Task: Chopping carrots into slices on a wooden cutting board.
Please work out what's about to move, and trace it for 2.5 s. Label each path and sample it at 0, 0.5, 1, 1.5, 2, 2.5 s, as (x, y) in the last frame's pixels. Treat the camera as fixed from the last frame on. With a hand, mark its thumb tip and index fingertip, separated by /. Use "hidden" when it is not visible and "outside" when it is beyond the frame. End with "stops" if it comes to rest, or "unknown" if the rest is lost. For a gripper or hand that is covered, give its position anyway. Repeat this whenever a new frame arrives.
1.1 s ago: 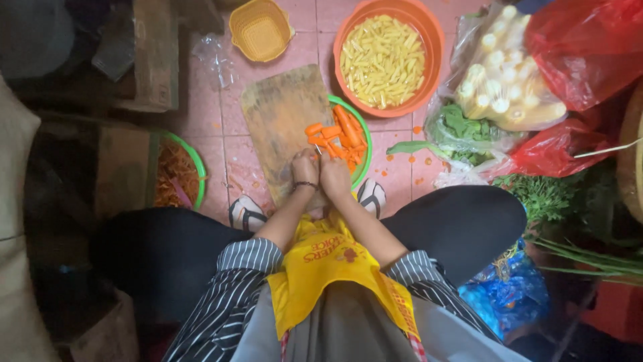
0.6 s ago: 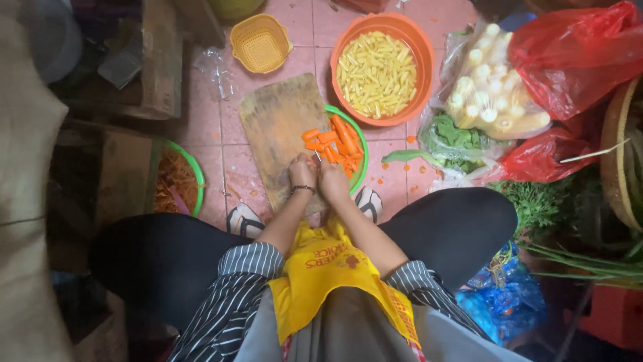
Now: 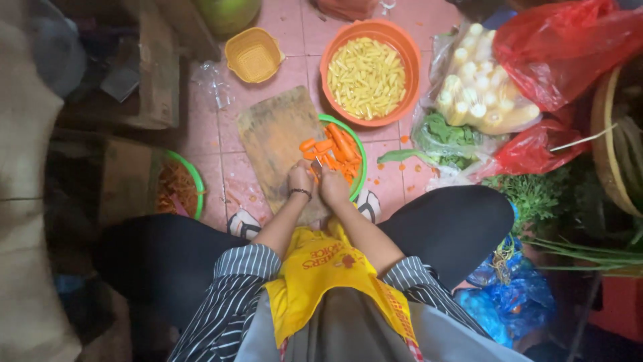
small kitchen knife: (318, 165) (361, 166) (312, 177) (313, 171) (306, 172) (326, 174)
carrot piece: hidden hidden (295, 166) (307, 176) hidden hidden
left hand: (307, 170)/(307, 166) (329, 166)/(332, 162) (291, 164)/(292, 159) (302, 175)/(304, 173) (303, 173)/(304, 175) (311, 171)/(311, 163)
right hand: (322, 174)/(325, 170) (359, 171)/(368, 169) (315, 186)/(320, 180) (317, 178)/(321, 177) (311, 180)/(315, 179) (321, 184)/(325, 179)

